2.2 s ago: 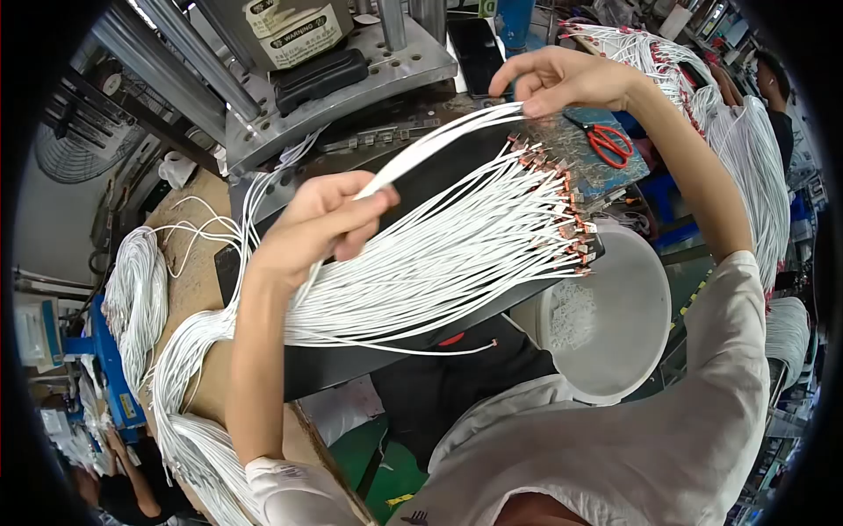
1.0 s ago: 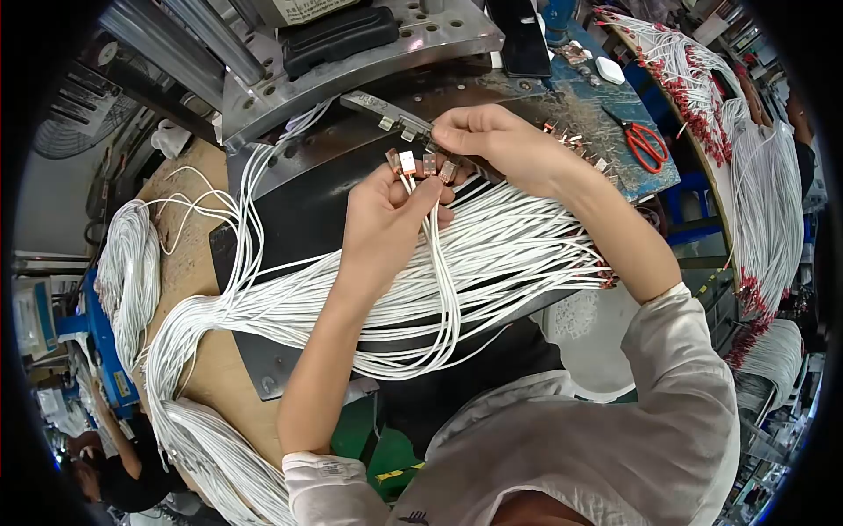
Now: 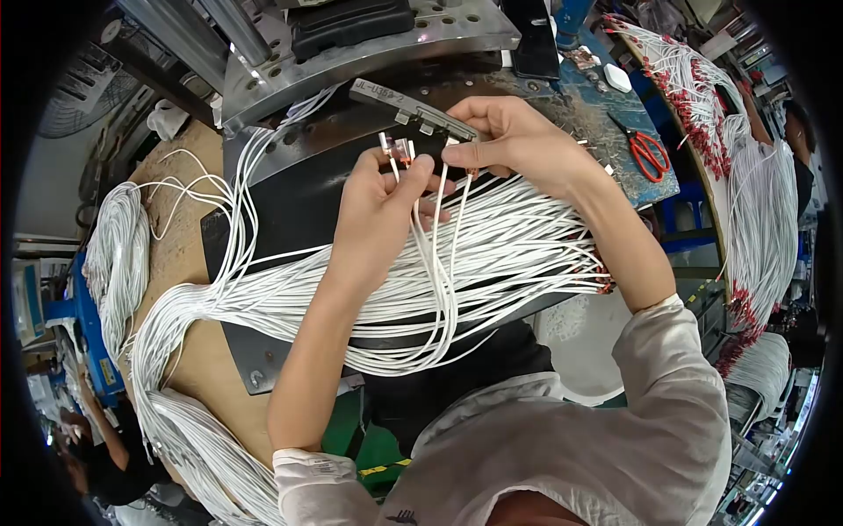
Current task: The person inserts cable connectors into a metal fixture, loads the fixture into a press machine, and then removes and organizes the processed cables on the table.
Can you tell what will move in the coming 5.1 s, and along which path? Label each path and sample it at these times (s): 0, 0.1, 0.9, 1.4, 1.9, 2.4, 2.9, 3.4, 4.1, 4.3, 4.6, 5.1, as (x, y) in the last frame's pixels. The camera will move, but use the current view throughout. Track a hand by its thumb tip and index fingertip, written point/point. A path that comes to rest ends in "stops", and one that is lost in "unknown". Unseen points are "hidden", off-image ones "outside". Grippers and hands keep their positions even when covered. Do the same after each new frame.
metal fixture bar: (416, 110) (422, 108) (420, 122) (432, 142) (447, 128) stops
metal fixture bar: hidden hidden hidden hidden hidden hidden (387, 95) (430, 85) stops
bunch of four white cables: (440, 260) (442, 256) (456, 259) (473, 248) (479, 216) (479, 216) (479, 216) (479, 216) (398, 156) (389, 150) (385, 147) (387, 127)
bunch of four white cables: (249, 164) (249, 164) (249, 164) (249, 164) (268, 128) (340, 135) (265, 314) (212, 174) stops
white plastic molding runner: hidden hidden hidden hidden hidden (379, 63) (400, 87) hidden hidden hidden hidden hidden
left hand: (429, 158)/(428, 167) (428, 166)/(424, 174) (430, 158)/(445, 171) (348, 134)/(362, 161) (367, 81)/(360, 51) (423, 135)/(406, 148) (261, 346)/(265, 338) (322, 174)/(309, 164) (426, 63)/(412, 73) (398, 78)/(379, 87) (402, 76)/(375, 78) (544, 293)/(487, 222)
right hand: (447, 148)/(439, 138) (454, 154)/(444, 133) (448, 161)/(441, 132) (465, 162)/(457, 146) (409, 14)/(408, 7) (432, 50)/(442, 35) (436, 69)/(445, 56) (533, 132)/(520, 105) (411, 2)/outside outside (394, 18)/outside (415, 68)/(417, 43)

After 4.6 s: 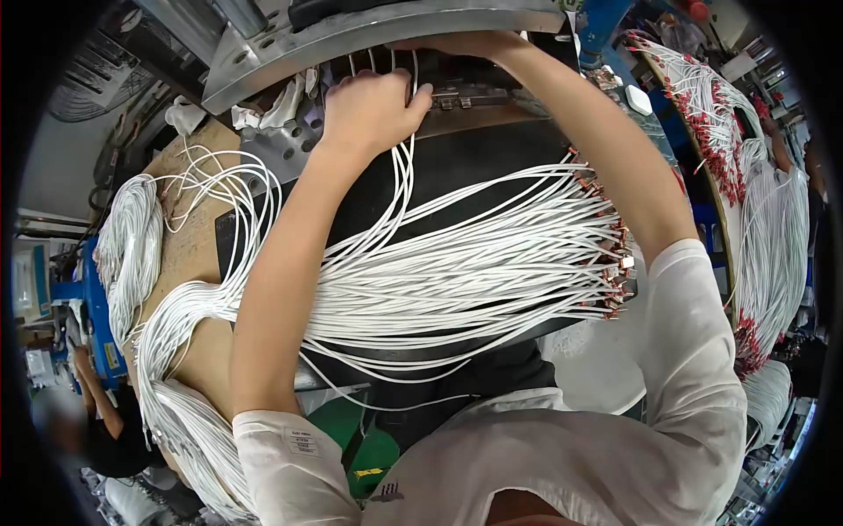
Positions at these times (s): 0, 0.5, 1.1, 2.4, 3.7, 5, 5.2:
metal fixture bar: (458, 99) (458, 99) (458, 99) (458, 99) (458, 99) (427, 105) (429, 126)
bunch of four white cables: (403, 160) (318, 177) stops
bunch of four white cables: hidden hidden hidden (513, 191) (449, 174) (440, 276) (453, 276)
left hand: (424, 91)/(396, 90) (547, 335)/(498, 262) (354, 370)/(342, 357) (470, 195)/(466, 167) (399, 238)/(368, 233) (458, 204)/(472, 196) (464, 206)/(473, 191)
right hand: (417, 29)/(415, 4) (437, 86)/(440, 60) (562, 319)/(554, 296) (551, 224)/(554, 193) (538, 177)/(534, 157) (461, 119)/(466, 91) (475, 144)/(468, 113)

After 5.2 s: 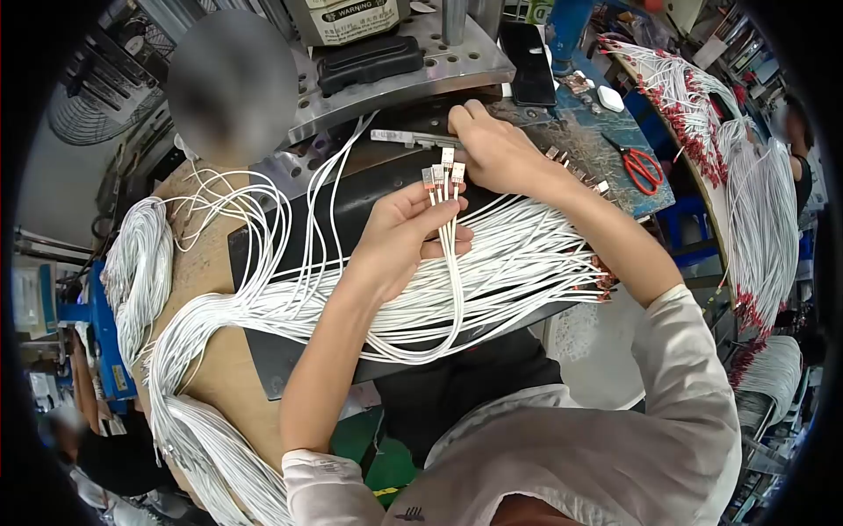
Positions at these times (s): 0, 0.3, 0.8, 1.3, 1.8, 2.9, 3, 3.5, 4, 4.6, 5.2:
metal fixture bar: hidden hidden hidden hidden hidden hidden hidden (421, 127) (442, 119) stops
metal fixture bar: (421, 139) (446, 129) (435, 138) (434, 146) (443, 139) (463, 162) (463, 162) (463, 162) (443, 169) hidden hidden
bunch of four white cables: (324, 187) (324, 187) (324, 187) (324, 187) (324, 187) (376, 119) (380, 125) (244, 201) stops
bunch of four white cables: (452, 263) (461, 262) (461, 265) (466, 265) (469, 258) (496, 235) (496, 235) (496, 235) (474, 235) (406, 167) (412, 163)
left hand: (456, 202)/(463, 190) (471, 208)/(468, 199) (467, 207)/(466, 202) (457, 190)/(464, 203) (437, 176)/(445, 189) (405, 103)/(393, 105) (410, 131)/(398, 140) (385, 211)/(371, 182) (526, 233)/(481, 206) (413, 108)/(394, 113) (387, 88)/(358, 79)
right hand: (463, 153)/(455, 126) (469, 136)/(468, 157) (467, 143)/(462, 160) (464, 154)/(463, 164) (466, 167)/(462, 150) (418, 59)/(419, 49) (432, 63)/(437, 43) (453, 115)/(446, 105) (496, 160)/(484, 159) (418, 42)/(412, 30) (410, 56)/(407, 41)

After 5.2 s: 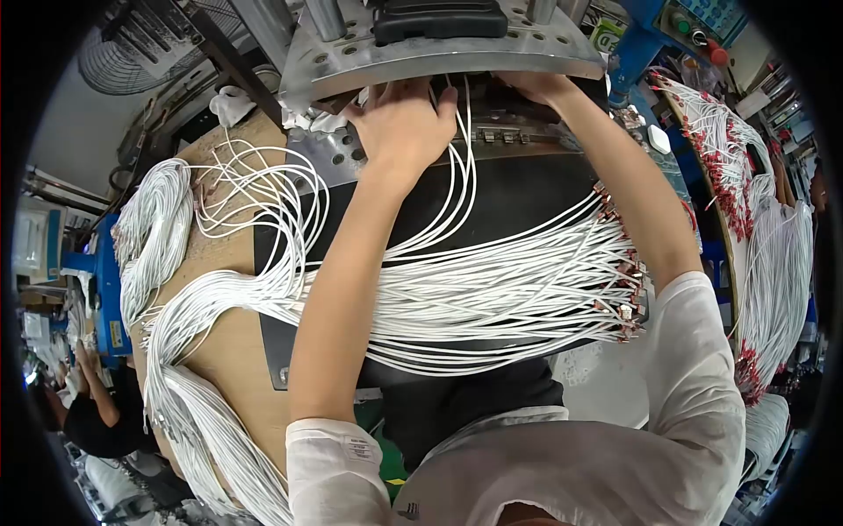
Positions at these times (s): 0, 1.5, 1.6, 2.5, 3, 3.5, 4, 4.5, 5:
bunch of four white cables: (461, 171) (444, 217) (444, 217) (444, 217) (443, 157) (342, 153) stops
bunch of four white cables: hidden hidden hidden hidden hidden hidden (458, 210) (448, 207) (483, 230)

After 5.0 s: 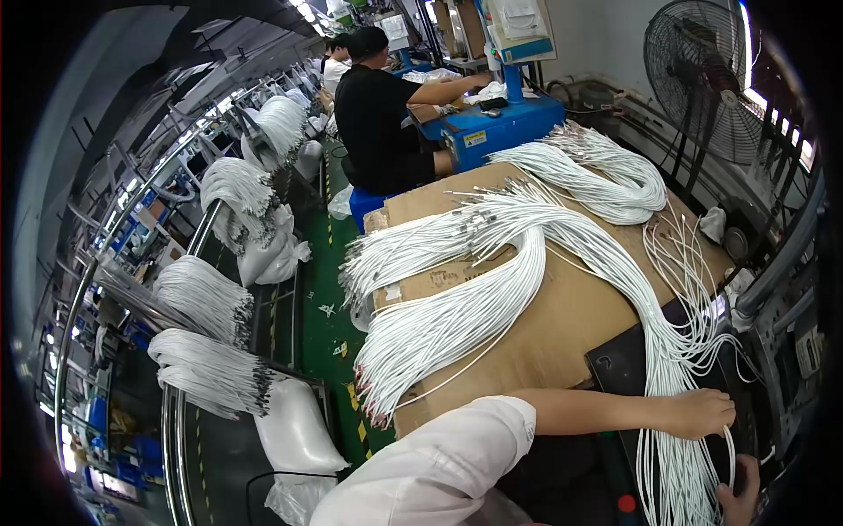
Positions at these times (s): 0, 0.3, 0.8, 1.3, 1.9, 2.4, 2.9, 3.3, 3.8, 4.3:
bunch of four white cables: (730, 450) (741, 446) (725, 463) (746, 425) (722, 471) (730, 473) (723, 512) outside outside outside
left hand: (720, 435)/(719, 423) (722, 427)/(719, 416) (708, 447)/(706, 434) (732, 413)/(730, 405) (705, 447)/(705, 437) (711, 445)/(711, 435) (709, 510)/(705, 502) outside outside outside
right hand: (725, 489)/(733, 470) (743, 486)/(744, 483) (733, 513)/(736, 509) (726, 487)/(736, 467) unknown

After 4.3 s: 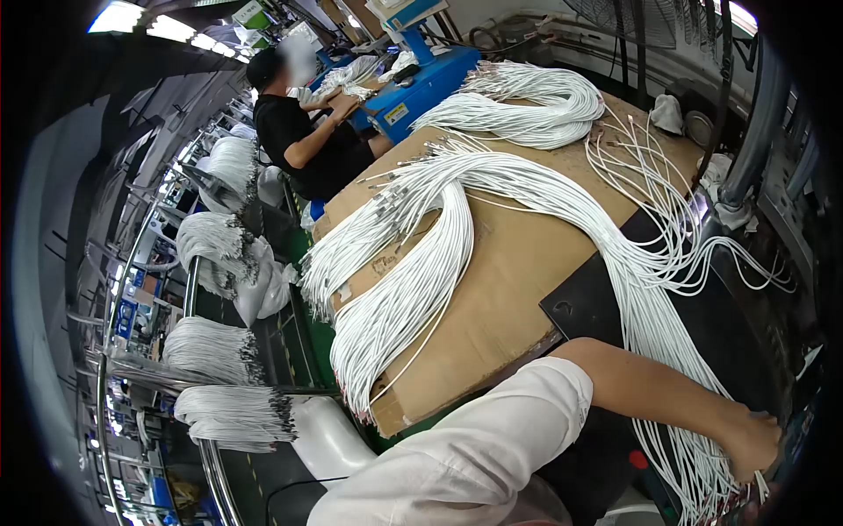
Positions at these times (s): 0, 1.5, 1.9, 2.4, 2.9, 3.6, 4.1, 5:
metal fixture bar: hidden hidden (786, 353) (775, 374) (775, 391) (774, 378) (777, 382) (761, 375)
bunch of four white cables: (738, 494) (715, 422) (716, 421) (716, 421) (717, 414) (715, 431) (715, 432) (722, 427)
left hand: (739, 481)/(744, 472) (740, 411)/(740, 395) (743, 407)/(737, 400) (738, 404)/(726, 401) (747, 378)/(740, 386) (744, 390)/(735, 392) (745, 389)/(737, 401) (752, 379)/(735, 391)

